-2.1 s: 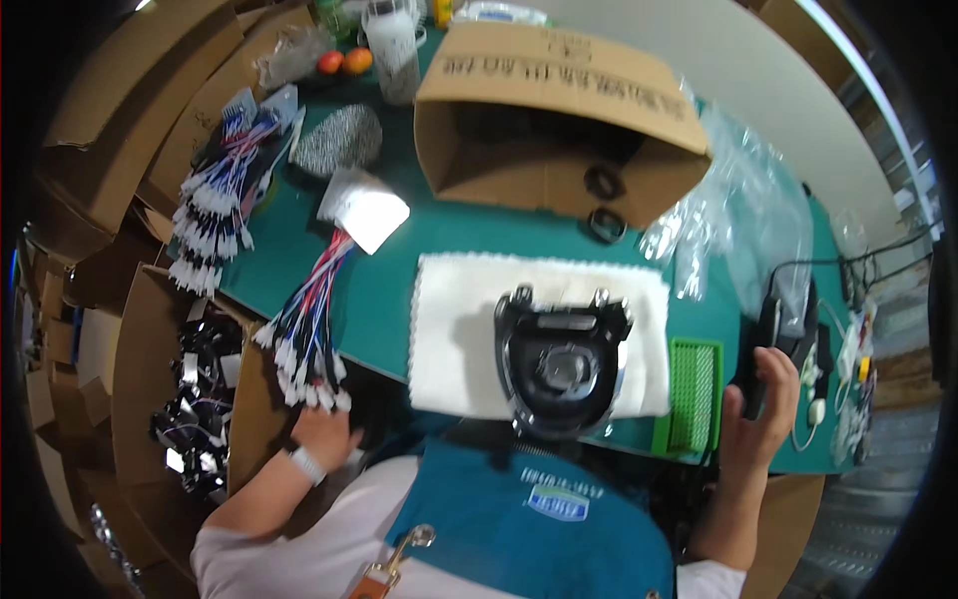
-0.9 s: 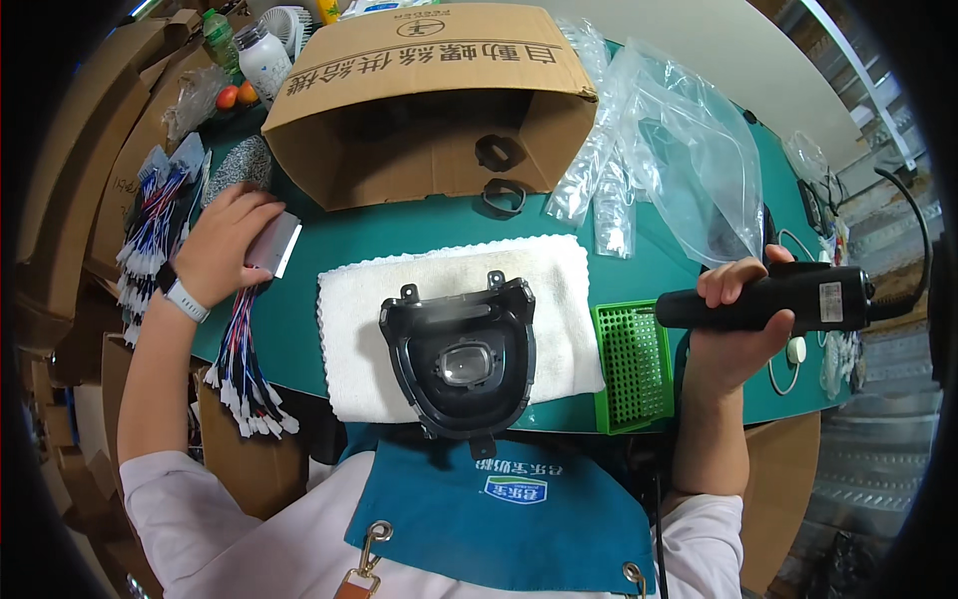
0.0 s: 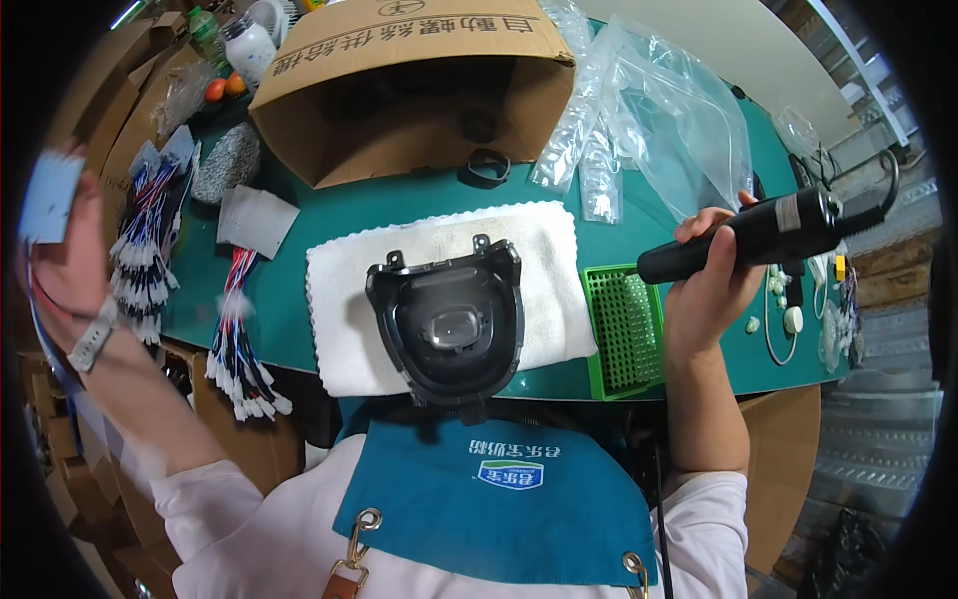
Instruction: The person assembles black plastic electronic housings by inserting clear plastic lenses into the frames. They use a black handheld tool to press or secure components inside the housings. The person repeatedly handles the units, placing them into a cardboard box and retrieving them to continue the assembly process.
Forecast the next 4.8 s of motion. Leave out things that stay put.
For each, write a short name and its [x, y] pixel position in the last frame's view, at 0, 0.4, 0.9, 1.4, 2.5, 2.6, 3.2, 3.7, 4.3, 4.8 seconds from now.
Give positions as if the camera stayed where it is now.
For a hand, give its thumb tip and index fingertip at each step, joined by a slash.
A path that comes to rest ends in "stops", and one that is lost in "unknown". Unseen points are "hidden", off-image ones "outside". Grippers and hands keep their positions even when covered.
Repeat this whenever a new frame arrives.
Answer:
black electric screwdriver: [741, 240] [789, 349] [660, 321] [620, 292] [768, 260] [753, 260] [740, 245] [798, 306] [525, 363] [421, 327]
metal plate with colored wires: [393, 268] [476, 295] [500, 301] [506, 306] [497, 307] [492, 310] [483, 316] [501, 308] [532, 296] [529, 290]
right hand: [723, 223]/[742, 192] [848, 424]/[845, 243] [679, 387]/[663, 172] [590, 348]/[584, 160] [796, 260]/[776, 187] [771, 259]/[760, 202] [730, 230]/[746, 197] [826, 302]/[835, 229] [589, 480]/[564, 199] [468, 446]/[422, 216]

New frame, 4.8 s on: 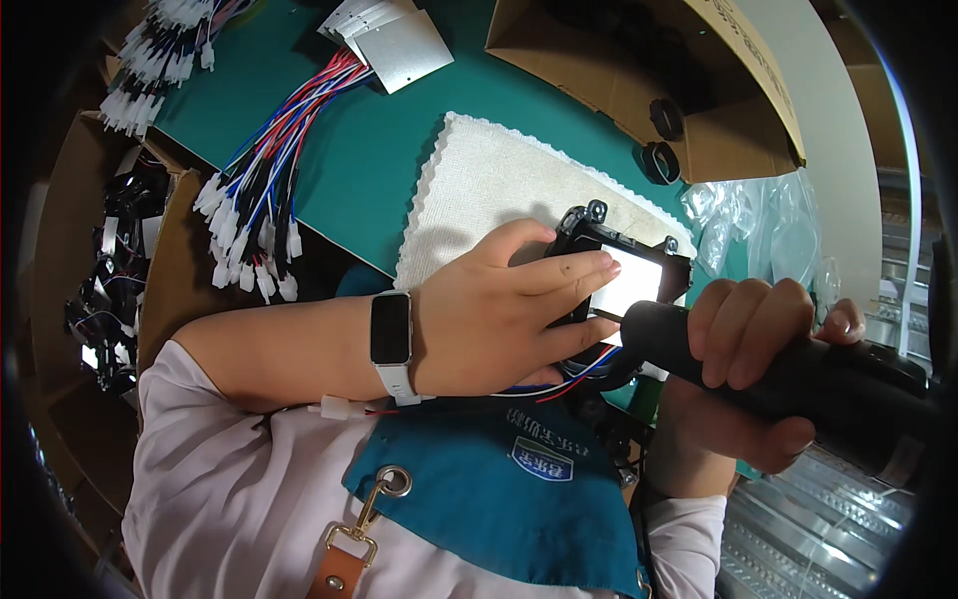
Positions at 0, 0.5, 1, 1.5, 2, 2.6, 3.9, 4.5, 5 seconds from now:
black electric screwdriver: [778, 377] [829, 405] hidden [796, 344] [756, 357] stops
black plastic housing with lens: [617, 299] [617, 299] [617, 299] [635, 280] [88, 348] [93, 368] [75, 312] hidden hidden
metal plate with colored wires: [626, 289] [624, 285] [623, 279] [644, 276] [59, 399] hidden hidden hidden hidden
left hand: [546, 375]/[589, 329] [554, 338]/[592, 322] [551, 336]/[601, 316] [620, 373]/[633, 354] [45, 390]/[50, 309] [56, 350]/[66, 357] [45, 298]/[52, 305] [53, 205]/[50, 214] unknown
right hand: [787, 488]/[845, 314] [792, 459]/[827, 282] [816, 423]/[832, 243] [774, 348]/[799, 337] [732, 331]/[769, 307] [737, 323]/[772, 312] [727, 347]/[753, 338] [738, 367]/[763, 354] [621, 471]/[627, 472]

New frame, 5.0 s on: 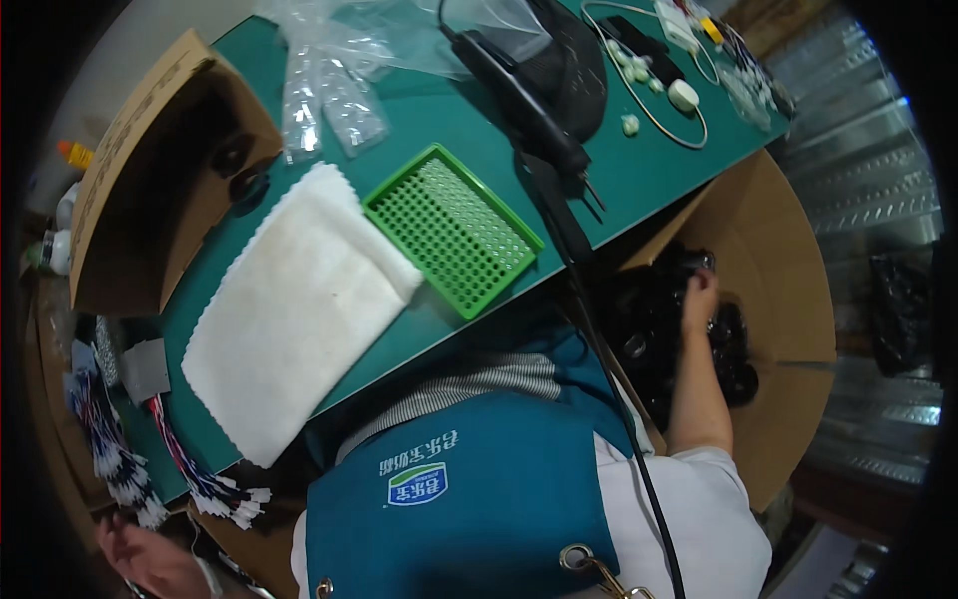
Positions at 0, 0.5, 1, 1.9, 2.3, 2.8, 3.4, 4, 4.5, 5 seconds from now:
black plastic housing: hidden hidden hidden hidden hidden hidden hidden [784, 354] [330, 429] [223, 385]
black plastic housing: hidden hidden hidden hidden hidden hidden hidden [890, 305] [137, 191] [286, 288]
right hand: [689, 282]/[696, 275] [622, 326]/[642, 315] [634, 275]/[647, 256] [609, 325]/[602, 304] [589, 388]/[586, 350] [611, 365]/[613, 356] [644, 361]/[645, 363] [826, 335]/[833, 314] [264, 322]/[214, 266] [297, 314]/[288, 264]

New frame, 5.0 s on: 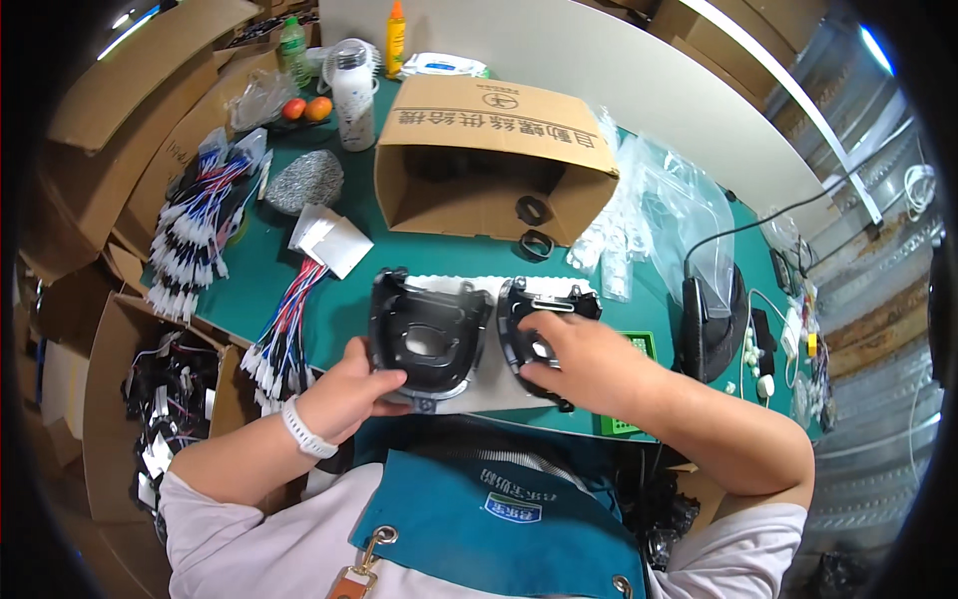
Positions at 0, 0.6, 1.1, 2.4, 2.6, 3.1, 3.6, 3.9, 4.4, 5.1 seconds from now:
black plastic housing: [428, 338] [418, 356] stops
clear plastic sleeve of lenses: [620, 244] [609, 234] [656, 265] [665, 323] [667, 335] [672, 337] [673, 345] [666, 341] [672, 345] [657, 338]
left hand: [396, 373]/[391, 348] [425, 414]/[428, 396] [627, 254]/[612, 259] [640, 298]/[667, 292] [644, 343]/[670, 341] [652, 406]/[679, 404] [649, 335]/[660, 333] [638, 343]/[646, 337] [644, 354]/[653, 349] [625, 276]/[638, 270]
right hand: [537, 356]/[542, 322] [580, 222]/[612, 211] [668, 286]/[647, 269] [660, 445]/[697, 421] [656, 450]/[689, 441] [670, 454]/[681, 456] [671, 450]/[679, 443] [638, 455]/[673, 427] [663, 442]/[675, 421] [660, 437]/[667, 413]

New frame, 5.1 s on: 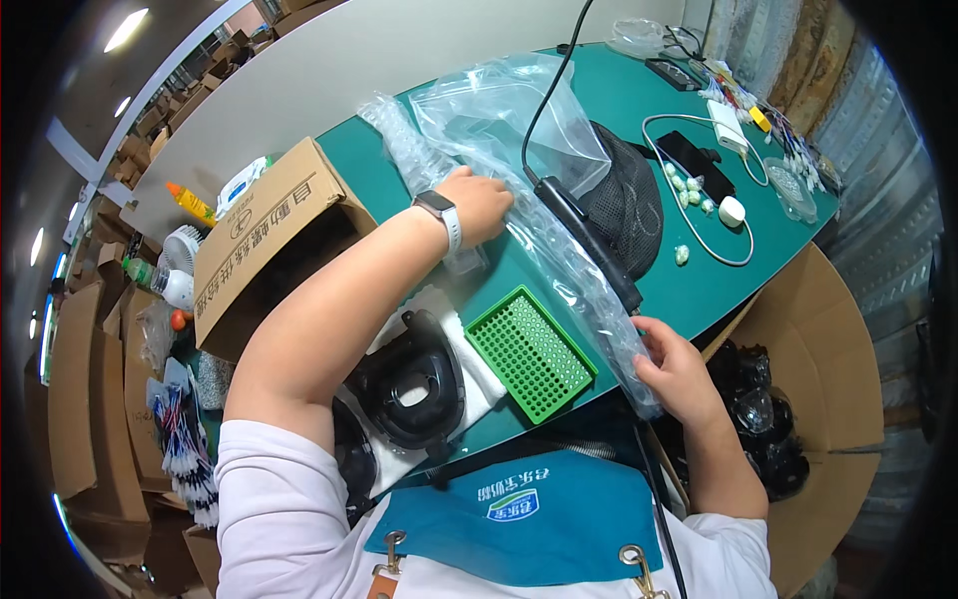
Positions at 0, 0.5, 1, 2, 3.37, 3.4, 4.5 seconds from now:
clear plastic sleeve of lenses: [563, 262] [565, 263] [579, 268] [612, 288] [625, 313] [625, 313] [655, 272]
left hand: [493, 226]/[501, 209] [485, 238]/[479, 232] [512, 221]/[531, 195] [544, 238]/[556, 223] [529, 258]/[546, 229] [528, 259]/[548, 229] [518, 219]/[521, 193]
right hand: [634, 361]/[630, 327] [668, 366]/[674, 337] [652, 379]/[653, 337] [695, 387]/[685, 345] [729, 384]/[721, 355] [730, 384]/[721, 358] [787, 349]/[778, 325]

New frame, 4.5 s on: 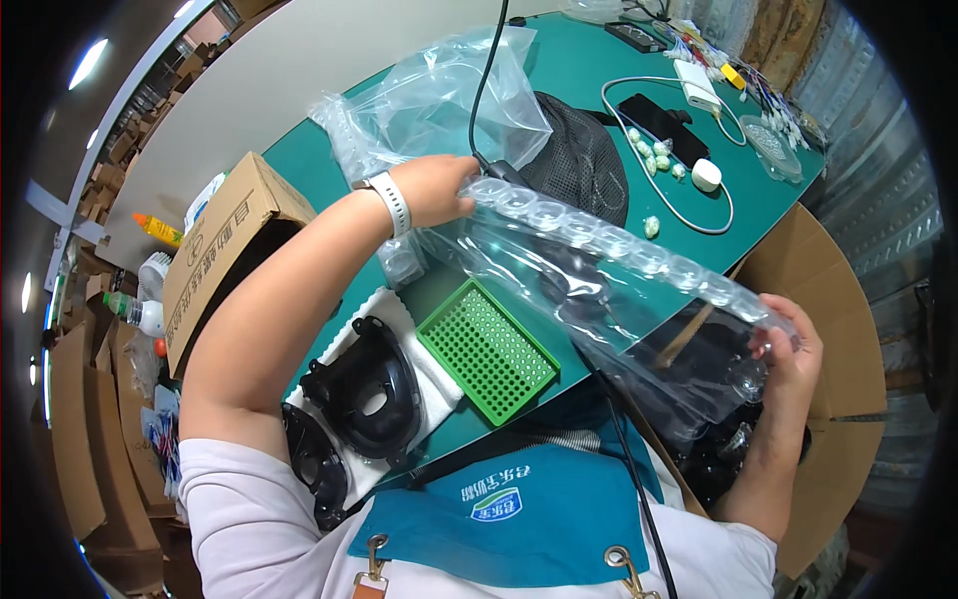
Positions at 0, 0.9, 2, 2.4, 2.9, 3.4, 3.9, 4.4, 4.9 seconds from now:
clear plastic sleeve of lenses: [621, 249] [599, 214] [584, 235] [573, 240] [513, 288] [471, 436] [493, 386] [598, 390] [558, 263]
left hand: [470, 204]/[473, 175] [446, 208]/[445, 199] [438, 264]/[435, 233] [419, 257]/[419, 243] [284, 346]/[285, 313] [246, 503]/[232, 443] [256, 425]/[255, 387] [421, 238]/[392, 209] [464, 131]/[481, 124]
right hand: [777, 326]/[767, 298] [782, 217]/[766, 235] [758, 228]/[747, 221] [767, 233]/[757, 219] [801, 281]/[796, 263] [821, 351]/[815, 319] [813, 326]/[801, 299] [834, 340]/[808, 300] [570, 119]/[554, 141]

